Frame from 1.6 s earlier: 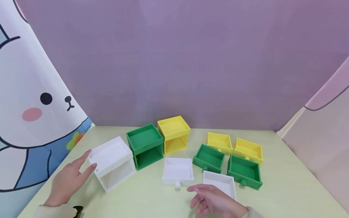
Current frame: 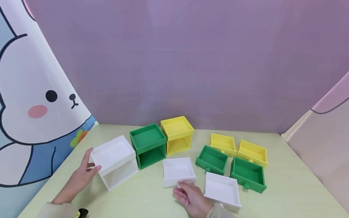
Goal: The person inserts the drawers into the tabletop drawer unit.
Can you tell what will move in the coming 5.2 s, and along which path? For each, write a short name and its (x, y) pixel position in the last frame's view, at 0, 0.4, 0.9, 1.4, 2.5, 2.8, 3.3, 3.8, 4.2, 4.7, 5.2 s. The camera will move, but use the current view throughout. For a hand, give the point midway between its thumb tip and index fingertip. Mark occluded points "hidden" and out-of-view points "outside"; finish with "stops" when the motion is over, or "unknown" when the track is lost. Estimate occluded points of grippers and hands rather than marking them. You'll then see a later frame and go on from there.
white plastic drawer: (179, 172) (170, 177) (157, 182) (149, 182) (133, 188) (129, 189) (130, 186) (127, 187) (127, 185) (126, 183) (125, 183)
right hand: (176, 185) (171, 189) (160, 196) (153, 196) (137, 201) (135, 201) (133, 198) (131, 200) (130, 198) (128, 195) (128, 193)

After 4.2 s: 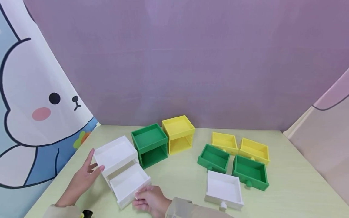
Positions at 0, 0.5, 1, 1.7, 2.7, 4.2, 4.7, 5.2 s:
white plastic drawer: (130, 185) (129, 183) (127, 182) (127, 182) (124, 176) stops
right hand: (133, 197) (131, 195) (131, 192) (130, 190) (125, 181) (175, 201) (216, 208) (223, 210)

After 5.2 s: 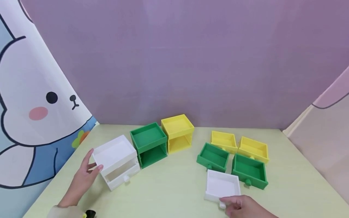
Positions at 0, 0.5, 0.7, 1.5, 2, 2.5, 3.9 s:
white plastic drawer: (223, 187) (223, 186) (224, 186) (225, 187) (220, 189) hidden (159, 176)

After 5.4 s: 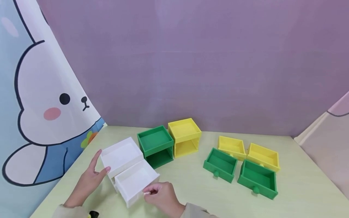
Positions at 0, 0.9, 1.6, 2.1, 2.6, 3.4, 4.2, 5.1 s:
right hand: (142, 197) (137, 199) (134, 200) (133, 198) (135, 196) (132, 195) (134, 194) (131, 192)

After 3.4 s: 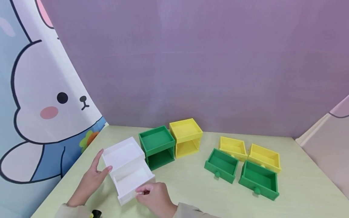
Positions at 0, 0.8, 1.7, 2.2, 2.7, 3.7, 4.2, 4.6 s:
white plastic drawer: (133, 180) (134, 179) (134, 178) (134, 175) (134, 173) stops
right hand: (133, 196) (135, 194) (133, 192) (132, 188) (130, 184) (128, 181) (127, 178) (127, 177)

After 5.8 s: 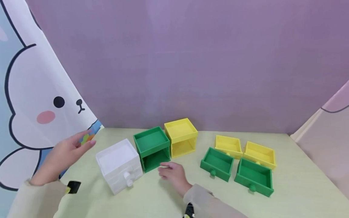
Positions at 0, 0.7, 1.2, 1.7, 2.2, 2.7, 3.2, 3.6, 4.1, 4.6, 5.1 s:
green plastic drawer: (217, 163) (217, 163) (217, 163) (217, 162) (217, 162) (203, 166) (183, 170) (172, 171) (165, 171) (163, 171) (162, 171)
left hand: (95, 138) (137, 128) (139, 135) (140, 141) (138, 143) stops
right hand: (158, 168) (204, 169) (210, 175) (211, 173) (210, 173) (201, 177) (184, 182) (174, 184) (167, 185) (166, 184) (165, 183)

